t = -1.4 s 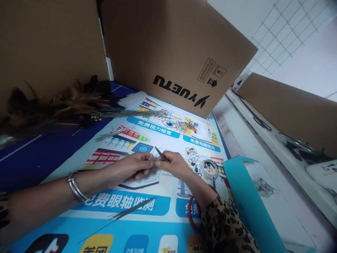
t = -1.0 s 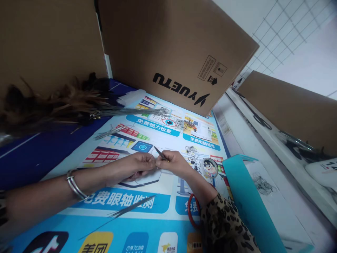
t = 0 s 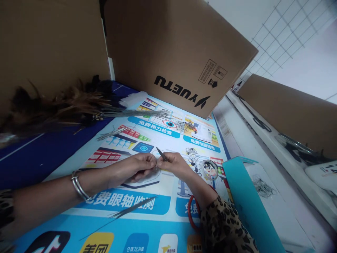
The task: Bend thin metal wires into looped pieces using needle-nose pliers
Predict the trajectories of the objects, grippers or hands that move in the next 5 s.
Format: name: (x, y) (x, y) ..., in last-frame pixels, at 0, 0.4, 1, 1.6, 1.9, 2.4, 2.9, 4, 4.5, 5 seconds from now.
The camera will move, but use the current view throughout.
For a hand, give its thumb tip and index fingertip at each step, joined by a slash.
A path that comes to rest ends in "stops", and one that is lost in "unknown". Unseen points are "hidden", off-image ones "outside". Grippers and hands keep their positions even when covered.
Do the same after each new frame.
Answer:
thin looped metal wire: (155, 167) (155, 168) (157, 165) (150, 160) stops
left hand: (158, 162)/(153, 166) (158, 164)/(156, 166) (159, 162)/(152, 169) (153, 150)/(147, 156) (152, 151)/(148, 157) (152, 151)/(148, 158) (152, 150)/(147, 158) (149, 147)/(147, 154) (152, 152)/(149, 158) (153, 153)/(153, 155)
right hand: (156, 164)/(158, 165) (157, 164)/(161, 166) (158, 161)/(161, 164) (165, 157)/(168, 158) (162, 160)/(166, 160) (161, 162)/(166, 162) (160, 162)/(167, 166) stops

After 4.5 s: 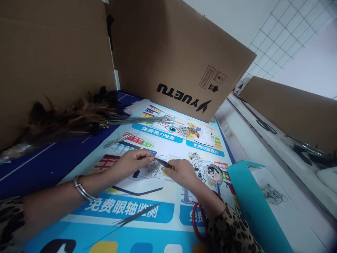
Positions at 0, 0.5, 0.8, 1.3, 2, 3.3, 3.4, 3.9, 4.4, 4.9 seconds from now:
left hand: (155, 158)/(152, 164) (155, 159)/(155, 161) (155, 160)/(154, 162) (154, 160)/(152, 163) (155, 160)/(152, 164) (154, 160)/(149, 165) (154, 160)/(149, 165) (153, 160)/(149, 165) (151, 154)/(148, 159) (150, 151)/(146, 157)
right hand: (163, 168)/(169, 173) (163, 168)/(168, 173) (163, 168)/(168, 172) (162, 169)/(167, 174) (161, 168)/(167, 175) (163, 170)/(167, 169) (162, 170)/(167, 169) (162, 169)/(168, 169) (162, 168)/(167, 166) (162, 164)/(167, 166)

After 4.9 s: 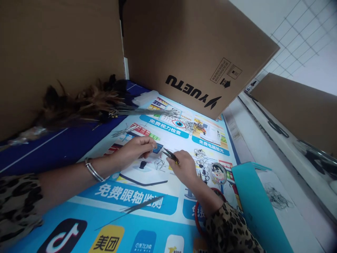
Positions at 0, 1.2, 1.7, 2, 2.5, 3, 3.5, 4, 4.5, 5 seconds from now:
thin looped metal wire: (158, 158) (161, 165) (164, 161) (164, 160) (163, 162) (161, 161) (161, 163) (162, 164) stops
left hand: (158, 145)/(153, 150) (165, 162)/(161, 167) (162, 162)/(165, 154) (163, 158)/(164, 150) (164, 158)/(165, 149) (162, 158)/(166, 147) (164, 158)/(165, 157) (164, 158)/(162, 161) (163, 159)/(160, 160) (163, 162)/(160, 162)
right hand: (168, 159)/(173, 161) (165, 165)/(164, 160) (168, 161)/(169, 160) (168, 161)/(169, 160) (169, 162)/(170, 159) (168, 161)/(169, 159) (167, 163)/(168, 160) stops

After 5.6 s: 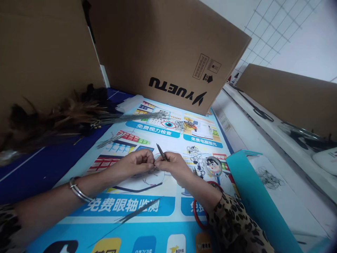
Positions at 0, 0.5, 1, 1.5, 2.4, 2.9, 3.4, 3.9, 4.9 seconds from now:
needle-nose pliers: (163, 155) (164, 154) (164, 154) (175, 145) (167, 164) (169, 159) (163, 164) (159, 165) (165, 163)
thin looped metal wire: (153, 170) (153, 170) (153, 168) (154, 158) (152, 160) (152, 159) (148, 162) (146, 165) (148, 163)
left hand: (155, 164)/(151, 164) (155, 163)/(151, 162) (154, 161)/(149, 161) (149, 151)/(144, 152) (143, 148)/(140, 149) (143, 152)/(140, 153) (142, 155)/(139, 154) stops
right hand: (155, 164)/(157, 163) (156, 162)/(157, 161) (155, 161)/(156, 161) (169, 148)/(167, 149) (165, 168)/(171, 163) (169, 163)/(174, 159) (163, 167)/(168, 162) (164, 166)/(167, 167) (166, 166)/(171, 164)

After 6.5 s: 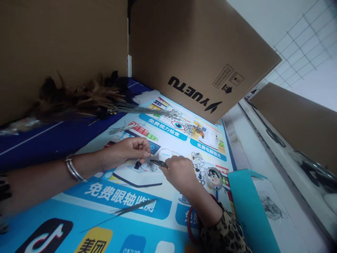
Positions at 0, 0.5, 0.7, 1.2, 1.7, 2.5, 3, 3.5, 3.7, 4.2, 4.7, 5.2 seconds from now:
needle-nose pliers: (163, 164) (174, 160) (177, 159) (172, 164) (179, 163) (183, 166) (177, 167) (174, 168) (177, 168) (181, 166) (176, 170) (181, 169)
right hand: (162, 168)/(169, 167) (182, 163)/(181, 165) (182, 162)/(183, 165) (176, 164)/(179, 166) (179, 165)/(183, 166) (184, 169)/(189, 168) (182, 168)/(184, 171) (183, 170)/(181, 174) (185, 169)/(184, 172) (185, 168)/(187, 169) (183, 171)/(182, 174) (190, 171)/(189, 174)

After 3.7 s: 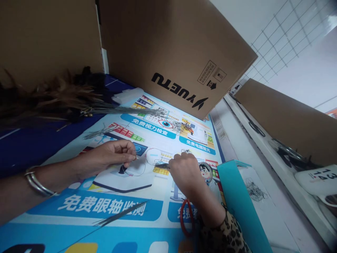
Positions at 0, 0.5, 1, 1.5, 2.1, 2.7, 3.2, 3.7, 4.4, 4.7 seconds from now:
needle-nose pliers: (166, 166) (171, 164) (165, 168) (171, 167) (161, 162) (158, 166) (156, 169) stops
left hand: (136, 156)/(133, 157) (136, 156)/(133, 157) (137, 157)/(133, 157) (136, 157)/(132, 157) (139, 155)/(135, 155) (141, 158)/(136, 159) (142, 161)/(137, 161) (140, 164)/(136, 164) stops
right hand: (175, 166)/(174, 169) (175, 166)/(177, 166) (173, 169)/(173, 172) (180, 167)/(179, 171) (154, 170)/(156, 173) (151, 176)/(156, 177) (150, 178)/(157, 178) (150, 181)/(161, 180) stops

